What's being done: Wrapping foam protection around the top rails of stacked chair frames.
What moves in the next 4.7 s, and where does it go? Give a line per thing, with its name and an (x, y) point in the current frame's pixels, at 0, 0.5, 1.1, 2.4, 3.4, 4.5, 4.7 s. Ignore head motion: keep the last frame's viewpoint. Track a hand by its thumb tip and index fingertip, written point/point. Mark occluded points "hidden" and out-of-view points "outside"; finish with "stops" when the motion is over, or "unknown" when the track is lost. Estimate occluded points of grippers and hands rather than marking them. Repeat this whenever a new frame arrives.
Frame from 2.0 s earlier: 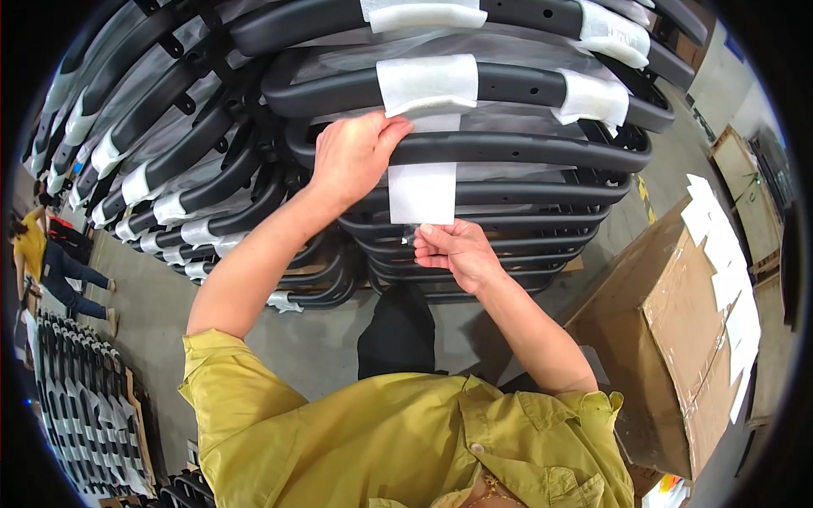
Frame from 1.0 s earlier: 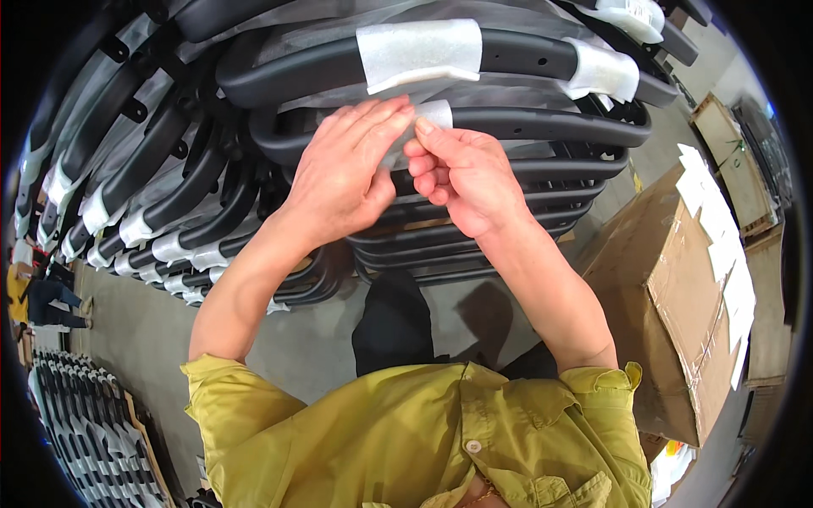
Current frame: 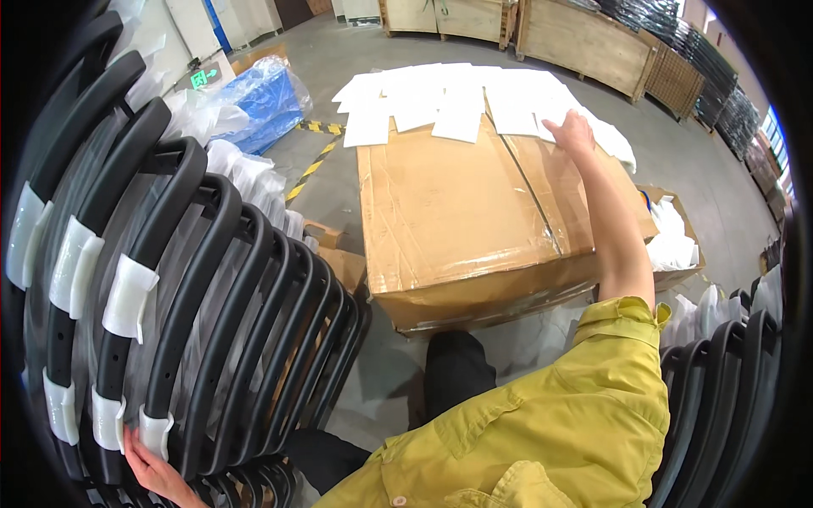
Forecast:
white foam sheet: (556, 117) (548, 66) (296, 421) (187, 317) (183, 306) (184, 315) (184, 315)
white foam sheet: hidden hidden hidden (584, 157) (584, 157) (600, 120) (596, 73)
left hand: (133, 442)/(124, 429) (160, 462)/(148, 454) (281, 435)/(277, 425) (187, 351)/(178, 344) (187, 301)/(174, 307) (162, 322)/(157, 295) (163, 352)/(154, 321)
right hand: (541, 122)/(562, 120) (579, 98)/(577, 96) (327, 392)/(305, 369) (218, 330)/(233, 331) (231, 239)/(249, 256) (617, 131)/(627, 125) (623, 115)/(624, 106)

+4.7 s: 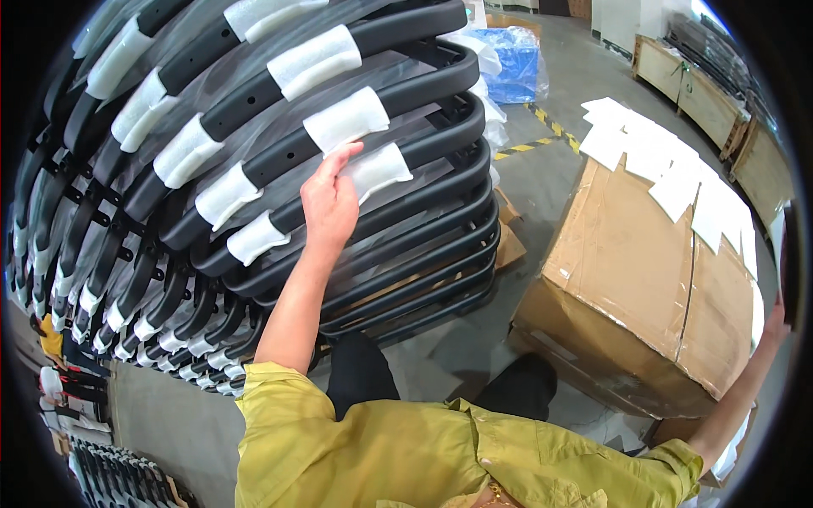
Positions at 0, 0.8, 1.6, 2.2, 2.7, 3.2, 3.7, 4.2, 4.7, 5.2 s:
white foam sheet: (777, 241) (338, 298) (289, 283) (286, 259) (283, 255) (313, 257) (301, 253) (290, 262) stops
white foam sheet: (709, 218) (709, 218) (709, 218) (709, 218) (709, 218) (709, 218) (722, 213) (642, 143) (398, 298) (390, 320)
left hand: (339, 181)/(354, 154) (286, 269)/(281, 260) (294, 250)/(295, 243) (312, 267)/(299, 256) (304, 265)/(296, 254) (287, 248)/(280, 243) (275, 257)/(278, 240) (287, 250)/(287, 240) (317, 294)/(303, 272) (377, 328)/(387, 312)
right hand: (774, 296)/(779, 289) (375, 286)/(374, 279) (328, 307)/(328, 307) (320, 292)/(326, 305) (300, 246)/(300, 282) (662, 187)/(671, 197) (714, 226)/(721, 238) (682, 168)/(675, 146) (444, 295)/(446, 286) (424, 318)/(409, 277)

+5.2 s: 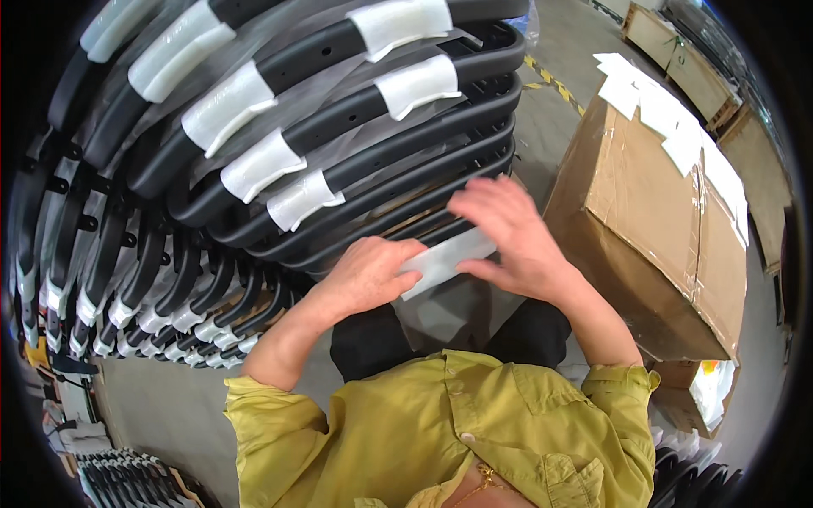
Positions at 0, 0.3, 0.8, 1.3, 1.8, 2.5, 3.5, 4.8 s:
white foam sheet: (445, 260) (451, 203) (435, 166) (431, 162) (438, 142) (443, 130) (421, 142) (434, 135)
white foam sheet: (683, 147) (683, 147) (683, 147) (683, 147) (683, 147) (683, 147) (682, 156) (469, 214)
left hand: (415, 272)/(423, 253) (412, 156)/(404, 137) (406, 115)/(379, 116) (407, 132)/(398, 126) (430, 158)/(426, 141) (433, 136)/(424, 128) (407, 165)/(401, 125) (448, 241)/(443, 214)
right hand: (472, 257)/(461, 209) (467, 214)/(459, 212) (445, 161)/(437, 158) (427, 185)/(425, 184) (442, 176)/(443, 195) (466, 120)/(459, 138) (679, 152)/(691, 150) (495, 242)/(502, 226)

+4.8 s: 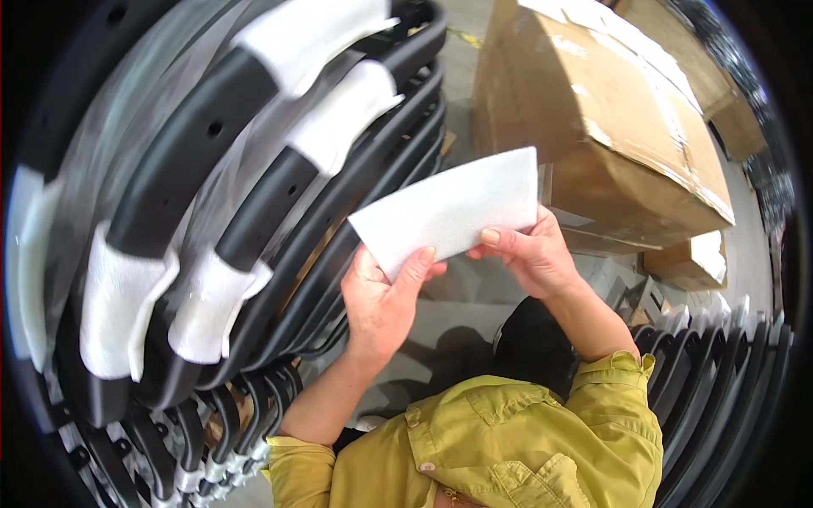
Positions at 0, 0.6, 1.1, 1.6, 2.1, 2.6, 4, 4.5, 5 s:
white foam sheet: (451, 210) (352, 280) (306, 302) (298, 309) (319, 304) hidden (342, 294) (328, 307) (379, 317)
left hand: (438, 259)/(406, 221) (272, 330)/(260, 309) (252, 301)/(238, 289) (253, 310)/(235, 300) (333, 322)/(344, 321) unknown
right hand: (492, 227)/(485, 201) (391, 280)/(381, 282) (335, 311)/(326, 309) (320, 315)/(311, 310) (366, 299)/(360, 299) (409, 301)/(401, 290) (418, 313)/(418, 310) (420, 287)/(410, 275) (420, 288)/(418, 285)

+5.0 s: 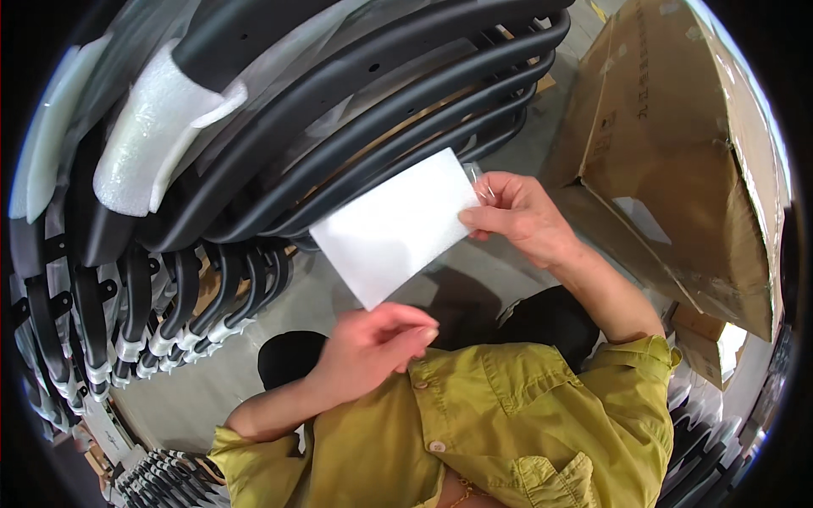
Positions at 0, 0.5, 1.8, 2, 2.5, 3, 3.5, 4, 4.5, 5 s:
white foam sheet: (396, 227) (394, 278) (399, 291) (399, 292) (403, 294) (402, 310) (391, 319) (393, 317) (397, 306) (391, 274)
left hand: (416, 310)/(419, 299) (428, 255)/(426, 224) unknown
right hand: (464, 213)/(462, 208) (459, 268)/(436, 203) (486, 223)/(473, 208) (487, 227)/(474, 209) (483, 223)/(465, 202) (460, 257)/(451, 249) (461, 276)/(460, 271) (482, 222)/(467, 227) (448, 226)/(434, 200) (439, 268)/(418, 230)

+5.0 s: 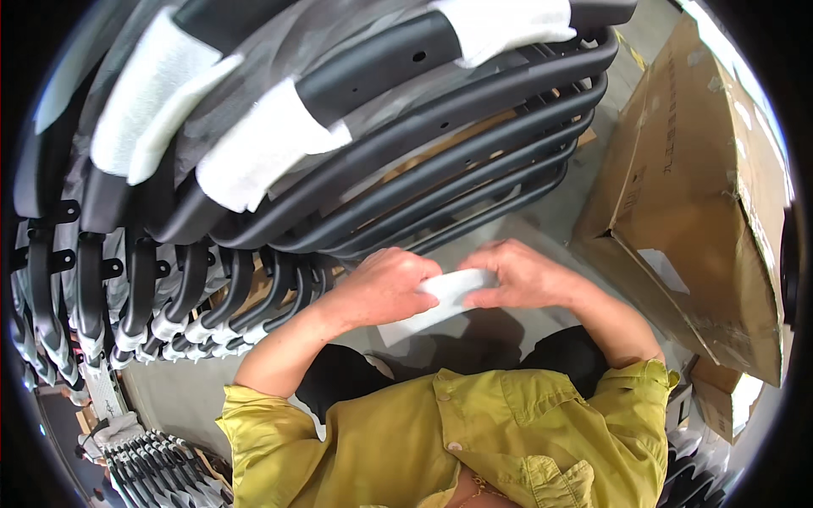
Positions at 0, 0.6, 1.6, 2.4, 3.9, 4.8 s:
white foam sheet: (434, 302) (385, 205) (368, 164) (345, 162) (332, 184) (335, 184)
left hand: (428, 302)/(428, 288) (323, 160)/(309, 136) (350, 184)/(343, 165) (346, 197)/(336, 162) (290, 190)/(293, 170) (295, 193)/(298, 166)
right hand: (477, 302)/(463, 267) (405, 204)/(399, 202) (373, 210)/(367, 194) (355, 173)/(359, 210) unknown

